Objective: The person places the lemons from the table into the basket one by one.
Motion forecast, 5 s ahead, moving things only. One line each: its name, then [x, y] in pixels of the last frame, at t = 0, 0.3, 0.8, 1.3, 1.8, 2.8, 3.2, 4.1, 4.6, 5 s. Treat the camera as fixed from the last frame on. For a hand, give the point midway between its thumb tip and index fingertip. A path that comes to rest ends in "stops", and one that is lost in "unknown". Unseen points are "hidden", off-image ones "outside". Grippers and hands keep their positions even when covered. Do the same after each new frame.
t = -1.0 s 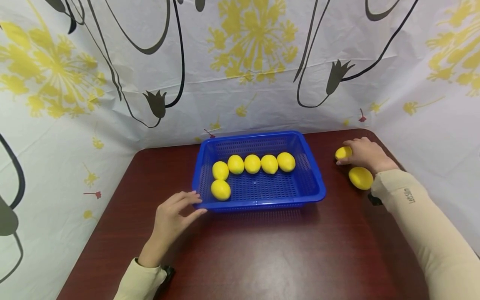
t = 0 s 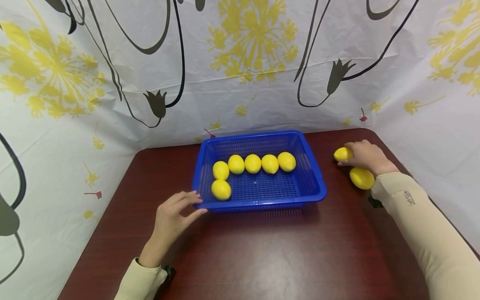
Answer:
yellow lemon: [344, 155] [344, 155] [344, 155] [346, 145] [344, 136] [309, 135] [292, 139] [260, 147] [248, 159] [245, 168]
right hand: [345, 155] [346, 154] [347, 154] [348, 145] [346, 136] [310, 136] [294, 139] [261, 149] [250, 161] [246, 168]

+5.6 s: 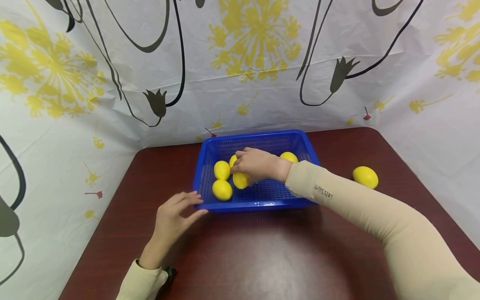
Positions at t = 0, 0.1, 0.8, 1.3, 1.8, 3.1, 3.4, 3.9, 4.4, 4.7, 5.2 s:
right hand: [244, 180] [244, 182] [244, 187] [245, 187] [243, 186] [244, 175] [245, 167] [251, 162] [259, 158] [273, 155] [294, 161]

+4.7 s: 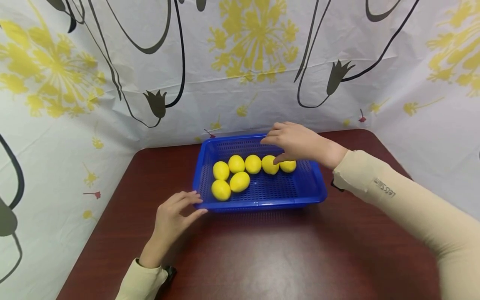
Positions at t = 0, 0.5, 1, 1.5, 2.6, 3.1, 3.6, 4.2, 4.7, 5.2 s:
yellow lemon: [360, 178] [360, 178] [360, 178] [360, 178] [361, 176] [361, 176] [360, 164] [355, 147] [324, 142] [292, 138]
right hand: [271, 155] [292, 160] [315, 158] [345, 160] [359, 178] [361, 178] [360, 167] [353, 152] [323, 147] [291, 141]

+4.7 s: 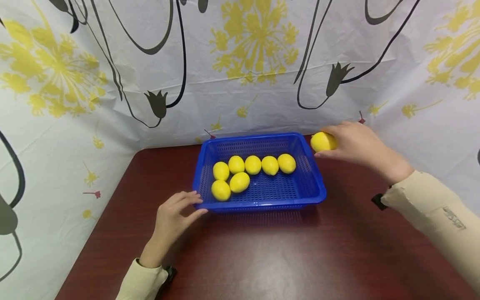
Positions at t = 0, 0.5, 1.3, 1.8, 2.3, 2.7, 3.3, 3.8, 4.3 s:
yellow lemon: [324, 142] [292, 138] [254, 159] [251, 173] [253, 178] [254, 180] [256, 183] stops
right hand: [323, 147] [291, 142] [255, 163] [253, 176] [257, 179] stops

